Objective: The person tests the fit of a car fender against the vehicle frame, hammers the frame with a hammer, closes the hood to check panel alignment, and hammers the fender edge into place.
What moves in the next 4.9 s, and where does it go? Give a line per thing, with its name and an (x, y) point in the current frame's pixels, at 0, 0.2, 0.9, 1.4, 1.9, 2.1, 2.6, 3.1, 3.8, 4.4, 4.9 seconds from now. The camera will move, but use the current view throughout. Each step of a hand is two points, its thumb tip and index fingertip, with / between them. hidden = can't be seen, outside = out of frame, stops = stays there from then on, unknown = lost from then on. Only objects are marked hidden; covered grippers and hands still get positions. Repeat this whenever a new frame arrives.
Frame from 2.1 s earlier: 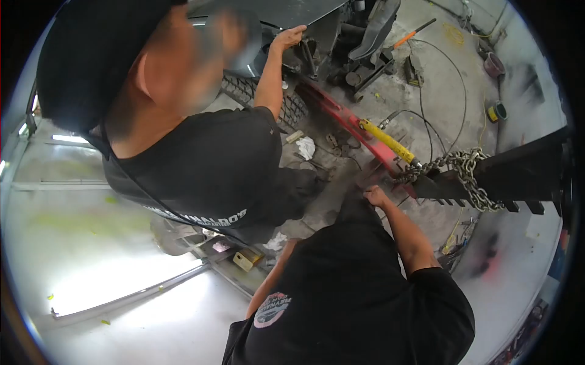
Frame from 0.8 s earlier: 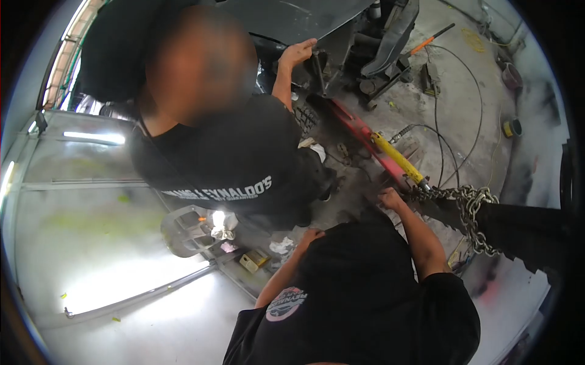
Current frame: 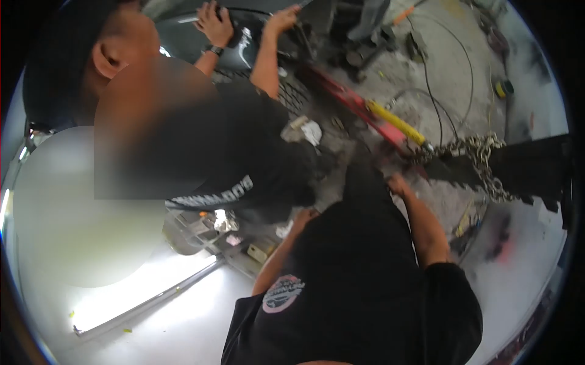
steel bar tool: (304, 41) (304, 41) (304, 41) (304, 41) (304, 41) (304, 41) (304, 41) (311, 31) (299, 37) (288, 44) (288, 44)
left hand: (318, 209)/(315, 210) (321, 209)/(319, 210) (245, 24)/(258, 12) (302, 97)/(304, 100) (251, 23)/(267, 25) (249, 21)/(263, 19) (252, 23)/(269, 28) (270, 21)/(246, 23) (283, 19)/(243, 18) stops
right hand: (385, 178)/(384, 181) (384, 180)/(381, 178) (318, 89)/(316, 90) outside/(284, 8) outside outside outside (302, 39)/(306, 34) (301, 27)/(290, 33) (292, 32)/(281, 39) (289, 31)/(278, 37)

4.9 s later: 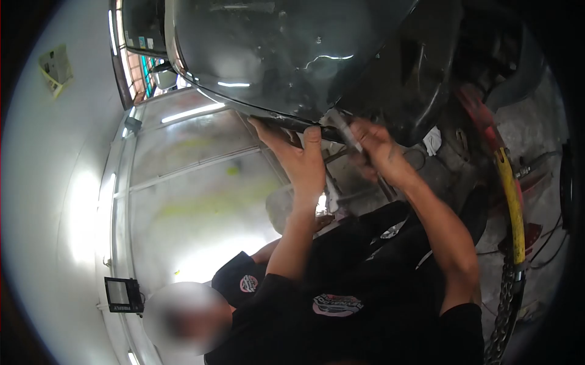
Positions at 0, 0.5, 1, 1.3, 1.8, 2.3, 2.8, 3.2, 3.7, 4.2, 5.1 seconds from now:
steel bar tool: (354, 141) (350, 139) (349, 143) (352, 136) (353, 127) (350, 131) (368, 125) (359, 127) (352, 131) (343, 131) hidden
left hand: (321, 123)/(250, 115) (317, 124)/(255, 113) (318, 126)/(256, 113) (319, 124)/(253, 116) (317, 123)/(255, 118) (317, 124)/(256, 119) (305, 127)/(264, 121) (311, 122)/(266, 120) (310, 126)/(266, 116) (307, 125)/(269, 116) unknown
right hand: (350, 123)/(334, 124) (346, 121)/(329, 125) (356, 121)/(344, 131) (348, 122)/(338, 126) (346, 114)/(340, 120) (337, 117)/(335, 121) (365, 117)/(365, 118) (343, 115)/(345, 114) (346, 121)/(342, 121) (346, 111)/(344, 123) (352, 104)/(345, 109)

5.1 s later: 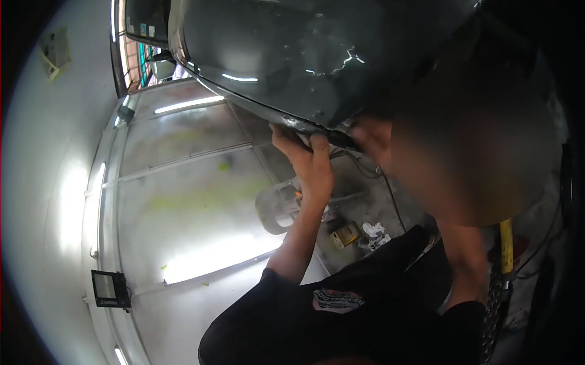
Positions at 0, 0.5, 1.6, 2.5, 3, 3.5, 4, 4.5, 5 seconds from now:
dark gray car fender: (261, 112) (265, 113) (259, 110) (253, 115) (284, 116) (283, 115) (269, 105) (267, 101) (273, 91)
steel bar tool: hidden hidden hidden (359, 143) (423, 129) (423, 127) (422, 124) (426, 118) (422, 124)
right hand: (365, 112)/(355, 116) (365, 119)/(353, 115) (362, 119)/(354, 112) (349, 131)/(350, 126) (411, 137)/(420, 131) (410, 134)/(423, 125) (406, 134)/(420, 124) (410, 132)/(423, 125) (404, 136)/(418, 123)

